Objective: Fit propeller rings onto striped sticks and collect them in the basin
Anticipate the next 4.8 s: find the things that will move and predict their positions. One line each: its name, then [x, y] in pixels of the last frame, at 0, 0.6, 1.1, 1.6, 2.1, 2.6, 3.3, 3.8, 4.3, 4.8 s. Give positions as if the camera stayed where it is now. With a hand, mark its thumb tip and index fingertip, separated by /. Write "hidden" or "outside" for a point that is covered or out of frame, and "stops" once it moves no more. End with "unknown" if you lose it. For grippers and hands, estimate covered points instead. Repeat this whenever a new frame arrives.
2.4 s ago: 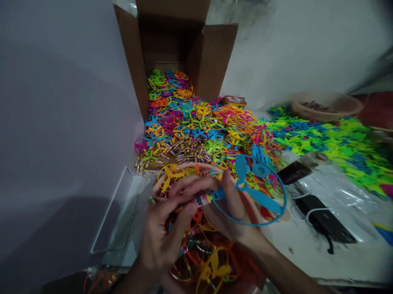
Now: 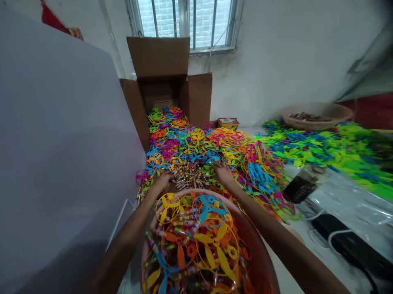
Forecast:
green propeller ring: [212, 169] [214, 169] [201, 197] [209, 188] [212, 193] [215, 196] [187, 201] stops
striped stick: [172, 176] [170, 166] [172, 188] [189, 218] [189, 222] [190, 219] [185, 223] stops
green propeller ring: hidden hidden hidden hidden hidden hidden hidden [233, 183] [233, 173] [222, 182]
left hand: [176, 180]/[175, 178] [174, 165]/[173, 167] [182, 185]/[178, 199] [191, 227]/[195, 217] [188, 234]/[191, 218] [191, 222]/[198, 214] [168, 194]/[172, 198] unknown
right hand: [212, 174]/[208, 168] [212, 162]/[214, 163] [187, 206]/[190, 207] [199, 190]/[199, 191] [194, 198]/[193, 197] [197, 198]/[196, 198] [226, 186]/[226, 184] [230, 180]/[230, 184] [227, 169]/[235, 168] [220, 177]/[226, 178]

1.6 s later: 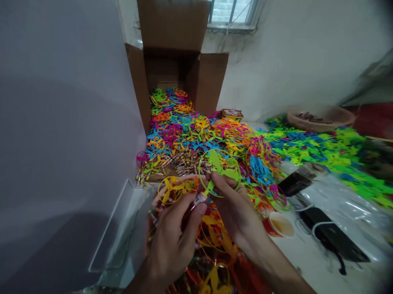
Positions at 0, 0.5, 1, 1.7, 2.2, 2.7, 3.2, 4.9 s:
green propeller ring: [219, 173] [223, 178] [225, 181] [195, 185] stops
striped stick: [198, 200] [197, 204] [200, 202] [191, 205] stops
green propeller ring: hidden hidden hidden hidden [233, 173] [240, 162] [230, 169] hidden
yellow propeller toy: [171, 189] [171, 189] [171, 189] [171, 189] [171, 189] [171, 189] [171, 189] [166, 178]
left hand: [200, 209]/[202, 200] [195, 215]/[199, 201] [201, 204]/[208, 197] [174, 177]/[177, 181] unknown
right hand: [213, 174]/[211, 175] [208, 181]/[205, 180] [211, 182]/[208, 181] [226, 175]/[226, 173] [231, 169]/[229, 173] [236, 157]/[243, 157] [230, 164]/[234, 165] unknown

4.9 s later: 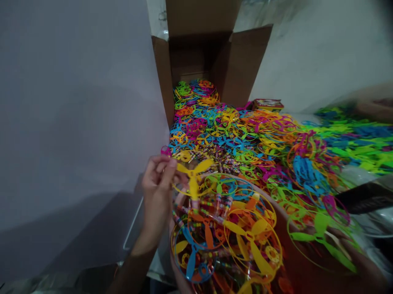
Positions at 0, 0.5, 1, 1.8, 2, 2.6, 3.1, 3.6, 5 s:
green propeller ring: hidden hidden [352, 238] [267, 189] [263, 179] [266, 186] [267, 191] [273, 194] [271, 186]
striped stick: hidden hidden [166, 175] [226, 210] [225, 210] [221, 218] [217, 221] [230, 211] [229, 213]
yellow propeller toy: [192, 174] [196, 183] [193, 184] hidden hidden hidden hidden hidden hidden
left hand: [178, 160]/[172, 161] [196, 167]/[198, 171] [175, 174]/[171, 175] [233, 212]/[227, 206] [233, 216]/[230, 207] [231, 218]/[227, 210] [224, 220]/[225, 210] [229, 215]/[240, 211] [234, 217]/[241, 213]

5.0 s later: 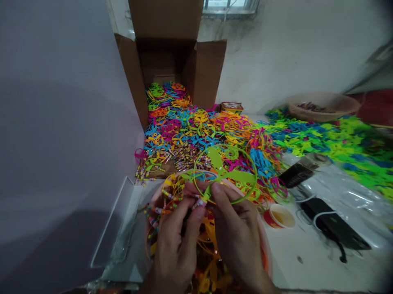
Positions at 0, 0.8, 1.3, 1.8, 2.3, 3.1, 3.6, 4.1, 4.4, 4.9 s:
green propeller ring: [225, 175] [250, 171] [234, 191] [234, 191] [234, 191] [234, 191] hidden hidden hidden hidden
striped stick: [198, 204] [226, 211] [197, 200] [197, 200] [197, 200] hidden hidden hidden hidden hidden
green propeller ring: hidden hidden hidden [219, 153] [221, 154] [212, 148] [215, 168] [218, 184] [218, 194] [214, 199]
striped stick: hidden hidden hidden [166, 163] [153, 156] [186, 173] [179, 177] [170, 192] [171, 201] [172, 206]
left hand: [199, 206]/[206, 203] [203, 202]/[210, 203] [159, 173]/[166, 169] [164, 167]/[167, 166] [158, 153]/[154, 152] [187, 168]/[184, 168] [182, 184]/[177, 185] [178, 188]/[178, 189] [178, 199]/[175, 203] [177, 206]/[179, 204]
right hand: [211, 184]/[200, 180] [240, 179]/[227, 182] [225, 199]/[232, 169] [216, 150]/[219, 153] [223, 141]/[221, 145] [212, 149]/[214, 142] [205, 172]/[205, 171] [204, 188]/[204, 185] [199, 196]/[205, 193] [194, 204]/[198, 202]

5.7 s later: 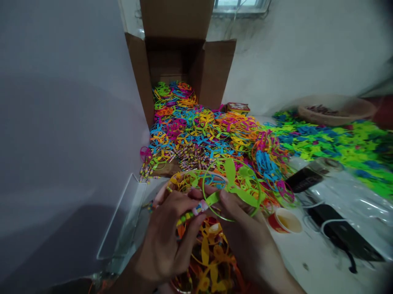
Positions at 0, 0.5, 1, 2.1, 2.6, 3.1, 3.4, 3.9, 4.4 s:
green propeller ring: [232, 189] [238, 196] [255, 199] hidden [248, 227] stops
striped stick: [193, 212] [205, 216] [225, 217] hidden hidden hidden hidden hidden hidden
orange propeller toy: hidden hidden hidden hidden [140, 201] [151, 186] [164, 179] [176, 176] hidden
left hand: [196, 217]/[203, 204] [203, 223]/[213, 215] [154, 214]/[152, 203] [197, 253]/[194, 215] [149, 191]/[155, 193] [150, 189]/[150, 187] [166, 180]/[170, 175] [188, 186]/[195, 180] [165, 177]/[166, 174]
right hand: [220, 189]/[206, 186] [220, 201]/[206, 197] [251, 190]/[254, 186] [235, 241]/[233, 206] [229, 172]/[223, 163] [220, 160]/[220, 164] [226, 152]/[225, 157] stops

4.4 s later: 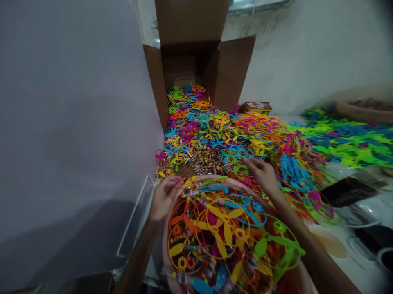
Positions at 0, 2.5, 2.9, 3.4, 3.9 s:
green propeller ring: [239, 167] [255, 167] [247, 162] [255, 157] [246, 159]
striped stick: hidden hidden hidden [195, 150] [219, 143]
left hand: [179, 181]/[180, 178] [250, 172]/[241, 172] [201, 151]/[197, 153] [208, 146]/[206, 143] [229, 141]/[224, 144]
right hand: [242, 158]/[240, 163] [259, 160]/[255, 160] [252, 163]/[254, 158] [250, 160]/[256, 159] [240, 156]/[245, 160]

